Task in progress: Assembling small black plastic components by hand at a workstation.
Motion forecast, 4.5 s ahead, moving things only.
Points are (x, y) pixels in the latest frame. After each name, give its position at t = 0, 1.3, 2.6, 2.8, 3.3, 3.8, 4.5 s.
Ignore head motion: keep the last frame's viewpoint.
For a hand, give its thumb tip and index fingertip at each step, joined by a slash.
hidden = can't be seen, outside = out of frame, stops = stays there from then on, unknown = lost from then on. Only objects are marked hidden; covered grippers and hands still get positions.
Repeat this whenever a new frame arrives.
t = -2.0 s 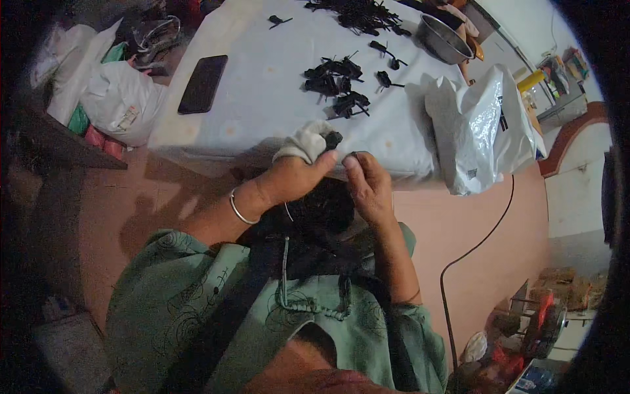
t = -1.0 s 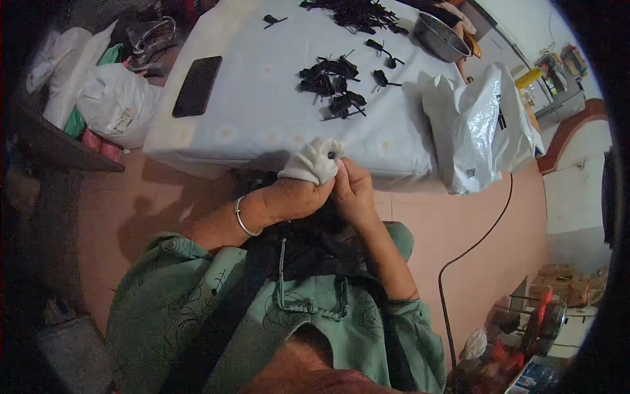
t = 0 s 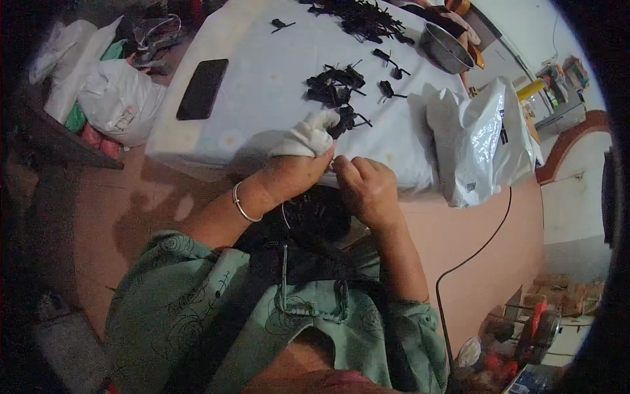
small black plastic component: (336, 132) (329, 145) hidden hidden hidden hidden hidden
small black plastic component: (346, 114) (346, 114) (346, 114) (348, 113) (364, 177) (351, 166) (340, 166)
left hand: (332, 140)/(334, 118) (328, 153)/(335, 139) (334, 172)/(341, 154) (330, 159)/(335, 145) (336, 198)/(361, 186) (344, 175)/(348, 158) (337, 177)/(343, 161)
right hand: (345, 166)/(344, 161) (345, 180)/(344, 177) (363, 149)/(367, 157) (369, 125)/(376, 126) (359, 174)/(359, 181) (347, 174)/(355, 177) (340, 167)/(330, 178)

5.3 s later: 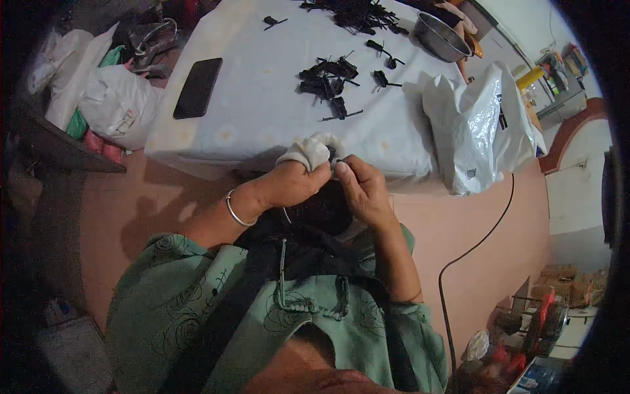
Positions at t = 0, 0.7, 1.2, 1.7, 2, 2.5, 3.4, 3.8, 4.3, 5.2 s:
small black plastic component: (339, 108) (339, 108) (337, 115) (341, 149) (339, 149) (327, 132) (336, 152) (333, 152) hidden hidden
left hand: (330, 167)/(341, 149) (330, 166)/(332, 157) (329, 136)/(328, 127) (338, 164)/(345, 154) (341, 161)/(339, 152) (327, 141)/(331, 131) (327, 168)/(338, 154) (331, 166)/(340, 147) (322, 162)/(325, 147) (331, 162)/(344, 137)
right hand: (337, 164)/(338, 174) (332, 156)/(328, 170) (354, 136)/(353, 130) (351, 145)/(353, 150) (341, 150)/(337, 164) (341, 168)/(341, 161) (336, 162)/(339, 170) (335, 161)/(333, 170) (337, 114)/(344, 116) (334, 168)/(338, 157)

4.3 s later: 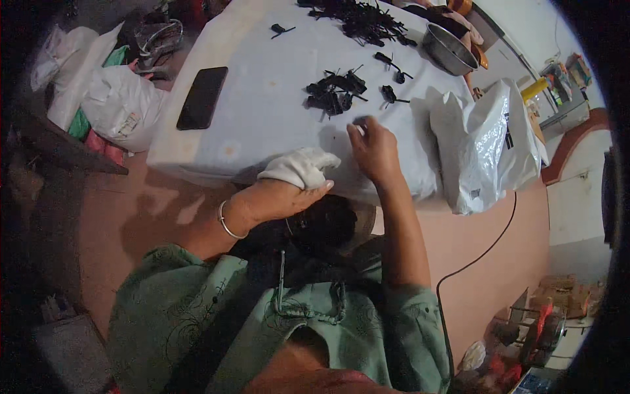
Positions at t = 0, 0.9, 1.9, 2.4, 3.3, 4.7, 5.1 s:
left hand: (331, 182)/(334, 167) (340, 182)/(353, 157) (338, 176)/(344, 161) (334, 175)/(339, 160) (332, 175)/(335, 162) (335, 184)/(338, 171) (322, 173)/(328, 158)
right hand: (346, 131)/(354, 133) (341, 187)/(346, 176) (340, 173)/(341, 183) (342, 168)/(333, 183) (339, 170)/(327, 181) (334, 175)/(332, 184) (344, 141)/(352, 145)

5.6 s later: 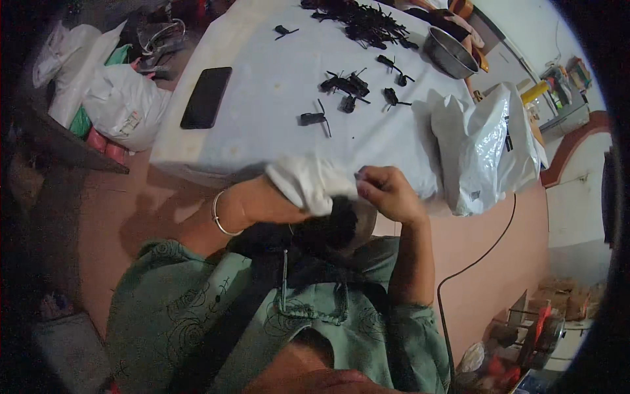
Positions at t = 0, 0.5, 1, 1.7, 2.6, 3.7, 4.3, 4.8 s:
small black plastic component: (357, 177) (350, 169) (346, 172) (328, 154) (332, 166) hidden hidden hidden
small black plastic component: (312, 118) (312, 118) (312, 118) (312, 118) (312, 118) (348, 175) (342, 176) (339, 175)
left hand: (325, 192)/(349, 186) (346, 175)/(349, 159) (341, 181)/(347, 164) (331, 166)/(335, 145) (332, 183)/(335, 166) (339, 184)/(348, 171) (344, 185)/(349, 171) (338, 185)/(335, 181)
right hand: (360, 179)/(362, 182) (339, 193)/(352, 188) (348, 181)/(348, 194) (350, 184)/(349, 179) (333, 171)/(336, 184) (357, 181)/(357, 173) (351, 173)/(355, 185) (342, 170)/(331, 178)

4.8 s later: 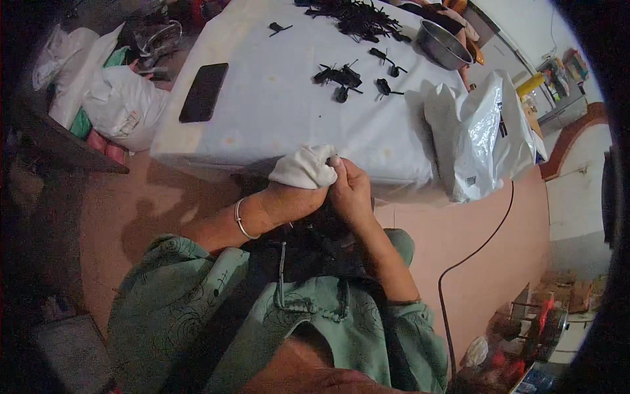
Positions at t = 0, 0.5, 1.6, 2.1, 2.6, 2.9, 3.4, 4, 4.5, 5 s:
small black plastic component: (341, 95) (341, 95) (341, 95) (344, 93) (345, 91) (351, 108) (356, 169) (322, 187) (325, 186) (317, 163)
bunch of black plastic components: (338, 76) (338, 76) (338, 76) (338, 76) (338, 76) (354, 87) (354, 120) (337, 122) stops
left hand: (331, 170)/(328, 166) (329, 171)/(332, 156) (332, 164)/(338, 149) (322, 160)/(327, 144) (316, 98)/(323, 89) (349, 82)/(358, 75) (338, 138)/(351, 121) (323, 192)/(328, 179) (329, 193)/(329, 180) (323, 170)/(323, 156)
right hand: (334, 156)/(324, 165) (332, 160)/(318, 168) (333, 161)/(331, 175) (339, 104)/(357, 109) (338, 101)/(355, 104) (347, 115)/(362, 116) (361, 178)/(369, 167) (330, 183)/(343, 184) (331, 183)/(325, 193) (334, 183)/(333, 181)

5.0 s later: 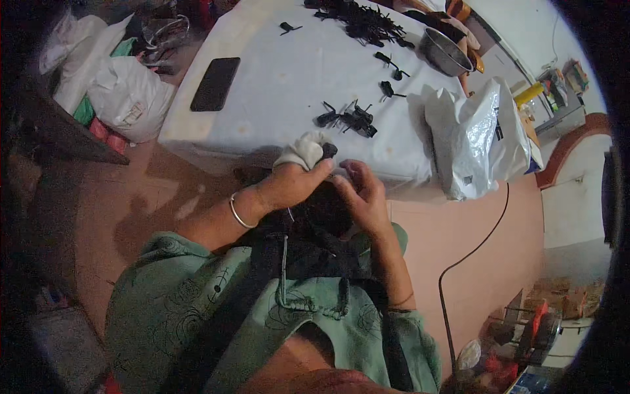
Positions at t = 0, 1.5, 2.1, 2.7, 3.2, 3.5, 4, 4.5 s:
small black plastic component: (328, 152) (343, 165) hidden hidden hidden hidden hidden hidden
small black plastic component: (365, 129) (365, 129) (353, 165) (344, 158) (344, 162) (329, 142) (339, 158) hidden
left hand: (330, 162)/(331, 149) (342, 183)/(342, 178) (343, 167)/(353, 154) (341, 169)/(346, 155) (342, 170)/(345, 157) (330, 155)/(338, 133) (339, 170)/(343, 159) (335, 177)/(339, 168)
right hand: (340, 176)/(338, 174) (340, 175)/(332, 186) (353, 174)/(359, 158) (349, 162)/(346, 171) (344, 168)/(335, 172) (346, 175)/(346, 171) (343, 168)/(341, 177) (359, 151)/(361, 157)

